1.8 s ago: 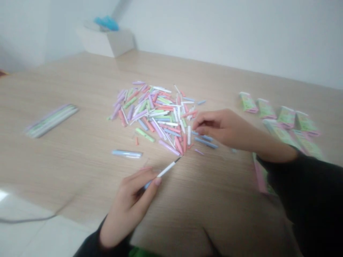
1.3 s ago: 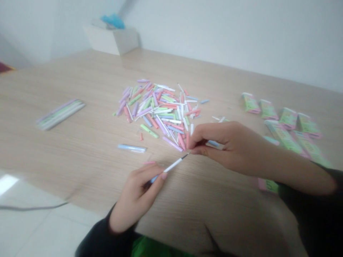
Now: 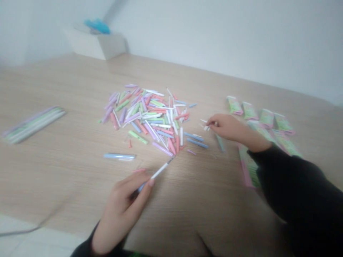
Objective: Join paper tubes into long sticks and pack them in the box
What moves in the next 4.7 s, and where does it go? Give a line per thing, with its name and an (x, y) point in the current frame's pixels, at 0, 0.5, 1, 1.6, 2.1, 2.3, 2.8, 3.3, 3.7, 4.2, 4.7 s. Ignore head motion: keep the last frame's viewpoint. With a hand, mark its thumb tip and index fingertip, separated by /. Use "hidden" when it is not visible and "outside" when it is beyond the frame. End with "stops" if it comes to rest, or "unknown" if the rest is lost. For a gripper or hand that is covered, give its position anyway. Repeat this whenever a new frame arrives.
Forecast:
blue pen barrel: (142, 187) (142, 186) (142, 185) (141, 184) (142, 188) (142, 187) (142, 188) (144, 190) (172, 196) (198, 207) (216, 216)
white pen refill: (160, 171) (159, 169) (158, 169) (158, 167) (162, 170) (161, 169) (162, 170) (162, 176) (178, 193) hidden hidden
blue tapered pen barrel: (191, 106) (191, 106) (192, 103) (195, 96) (190, 150) (185, 156) (184, 159) (174, 171) (195, 201) (260, 236) hidden
left hand: (154, 180)/(156, 188) (153, 183)/(157, 179) (151, 180)/(156, 179) (151, 177)/(153, 189) (154, 180)/(153, 193) (155, 180)/(153, 194) (155, 181)/(154, 193) (159, 185)/(160, 193) (179, 204)/(185, 207) (204, 215)/(206, 220) (234, 231)/(222, 229)
right hand: (212, 124)/(207, 126) (221, 111)/(214, 114) (191, 107)/(191, 103) (198, 103)/(195, 99) (186, 147)/(184, 147) (184, 148)/(182, 150) (185, 152)/(184, 151) (175, 168)/(174, 167) (188, 188)/(191, 183) (226, 207)/(225, 203) (256, 220)/(246, 210)

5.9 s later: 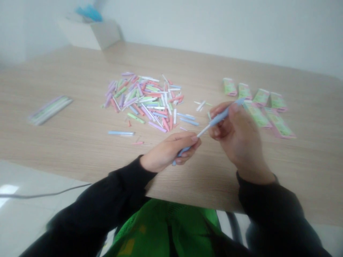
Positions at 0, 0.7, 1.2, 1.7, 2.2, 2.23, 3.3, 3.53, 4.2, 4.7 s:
blue pen barrel: (183, 152) (159, 154) (167, 152) (175, 149) (172, 142) (172, 141) (185, 142) (187, 144) (196, 129) (198, 131)
white pen refill: (203, 131) (180, 133) (181, 136) (199, 134) (218, 138) (219, 140) (214, 140) stops
blue tapered pen barrel: (226, 113) (198, 131) (198, 134) stops
small blue pen plunger: hidden hidden hidden hidden hidden hidden (165, 138) (155, 136) stops
left hand: (200, 138)/(193, 151) (175, 140)/(175, 150) (176, 143)/(175, 155) (181, 154)/(184, 155) (176, 146)/(177, 141) (176, 145)/(176, 139) (177, 136)/(181, 135) (178, 139)/(183, 139) (170, 137)/(178, 135) (175, 138)/(183, 139)
right hand: (229, 102)/(218, 116) (194, 134)/(203, 142) (192, 132)/(187, 131) (217, 121)/(212, 126) (216, 125)/(216, 134) (214, 127)/(215, 136) (185, 154)/(181, 143) (188, 149)/(181, 145) (201, 127)/(201, 128) (207, 133)/(203, 130)

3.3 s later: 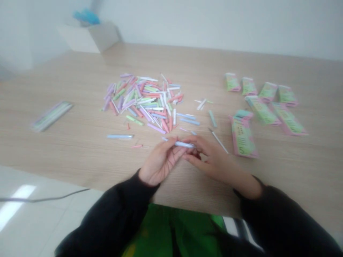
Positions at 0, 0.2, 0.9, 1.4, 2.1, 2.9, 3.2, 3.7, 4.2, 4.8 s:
blue pen barrel: (184, 145) (186, 147) (195, 130) (198, 132) (196, 136) (203, 134) (198, 129) stops
blue tapered pen barrel: (193, 133) (193, 133) (193, 133) (199, 136) (202, 172) (193, 140) (191, 130) stops
small blue pen plunger: (165, 139) (154, 139) stops
left hand: (176, 138)/(180, 137) (178, 140)/(182, 141) (170, 139)/(178, 137) (174, 140)/(183, 141) (167, 154)/(174, 161) (199, 149)/(205, 141) (180, 140)/(187, 135) (132, 142)/(139, 139) (123, 146)/(128, 139) (145, 152)/(149, 143)
right hand: (184, 157)/(179, 146) (188, 152)/(180, 148) (202, 127)/(202, 128) (209, 133)/(204, 130) (209, 163)/(209, 169) (212, 132)/(207, 131) (208, 135)/(203, 133) (169, 144)/(166, 145) (169, 144)/(172, 146) (146, 150)/(154, 147)

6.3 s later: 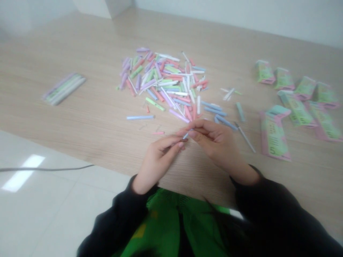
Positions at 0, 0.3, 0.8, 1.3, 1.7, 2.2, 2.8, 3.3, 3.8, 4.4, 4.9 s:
blue pen barrel with clip: (140, 118) (140, 118) (140, 118) (140, 118) (140, 118) (140, 118) (140, 118) (144, 116) (177, 130) (205, 145) (202, 134)
small blue pen plunger: (186, 136) (186, 135) (185, 135) (185, 136) (186, 136) (182, 141) (192, 139) (199, 142) (232, 132) (233, 138) (225, 143)
left hand: (184, 144)/(189, 142) (183, 143)/(188, 141) (183, 143)/(189, 142) (182, 144)/(188, 145) (183, 144)/(189, 143) (181, 143)/(182, 148) (166, 134)/(161, 146) (145, 118)/(146, 114) (180, 113)/(172, 124) (202, 141)/(201, 150) (201, 144)/(203, 128)
right hand: (186, 133)/(183, 132) (186, 132)/(183, 134) (185, 132)/(185, 133) (185, 135)/(185, 135) (187, 134)/(185, 135) (184, 141)/(176, 142) (194, 138)/(193, 143) (205, 143)/(200, 145) (240, 135)/(239, 134) (246, 141)/(243, 139) (233, 142)/(230, 143)

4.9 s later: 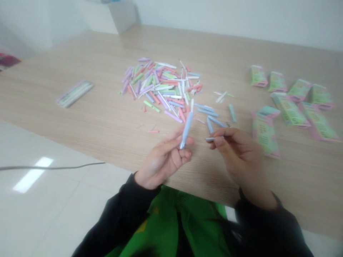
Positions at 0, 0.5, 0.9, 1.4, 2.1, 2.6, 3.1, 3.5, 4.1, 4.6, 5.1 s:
blue pen barrel with clip: (186, 130) (193, 143) (194, 147) (196, 145) (202, 137) (187, 138) (179, 131) (178, 128) (196, 141) (175, 122) (126, 115)
small blue pen plunger: (211, 139) (213, 140) (214, 139) hidden hidden hidden hidden hidden hidden (204, 149) (213, 153)
left hand: (186, 138)/(189, 125) (188, 146)/(194, 144) (189, 149)/(196, 148) (192, 148)/(199, 144) (195, 143)/(203, 142) (193, 140)/(191, 140) (182, 127)/(179, 129) (180, 123)/(177, 126) (199, 144)/(200, 145) (176, 118)/(173, 119) (124, 119)/(122, 119)
right hand: (214, 137)/(212, 138) (217, 138)/(214, 139) (216, 139)/(214, 141) (207, 143)/(196, 130) (208, 138)/(209, 121) (197, 142)/(190, 140) (196, 145)/(192, 145) (199, 145)/(198, 139) (201, 138)/(197, 141) (200, 142)/(195, 140) (209, 135)/(204, 140)

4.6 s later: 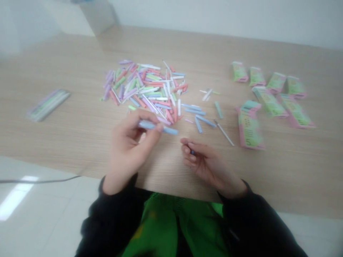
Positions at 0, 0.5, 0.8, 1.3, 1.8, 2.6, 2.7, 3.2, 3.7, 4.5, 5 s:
blue pen barrel with clip: (158, 128) (110, 123) (113, 125) stops
small blue pen plunger: (192, 151) (201, 155) (202, 151) (203, 146) (204, 140) (188, 151) (186, 149) (189, 145) (206, 139) (216, 131) (213, 131)
blue pen barrel: hidden hidden hidden hidden hidden hidden hidden hidden hidden (173, 62) (183, 144)
left hand: (158, 123)/(155, 125) (107, 128)/(105, 128) (143, 130)/(142, 129) (187, 145)/(186, 156) (189, 149)/(192, 161) (186, 147)/(185, 161) (185, 145)/(184, 161) (184, 134)/(179, 155) (152, 94)/(149, 93) (172, 70)/(172, 72) (184, 150)/(183, 148)
right hand: (188, 145)/(183, 143) (195, 137)/(192, 142) (196, 135)/(198, 147) (191, 143)/(187, 148) (204, 138)/(205, 121) (187, 150)/(175, 136) (186, 149)/(173, 139) (195, 142)/(187, 147) (207, 139)/(201, 141) (218, 131)/(212, 134) (215, 134)/(210, 136)

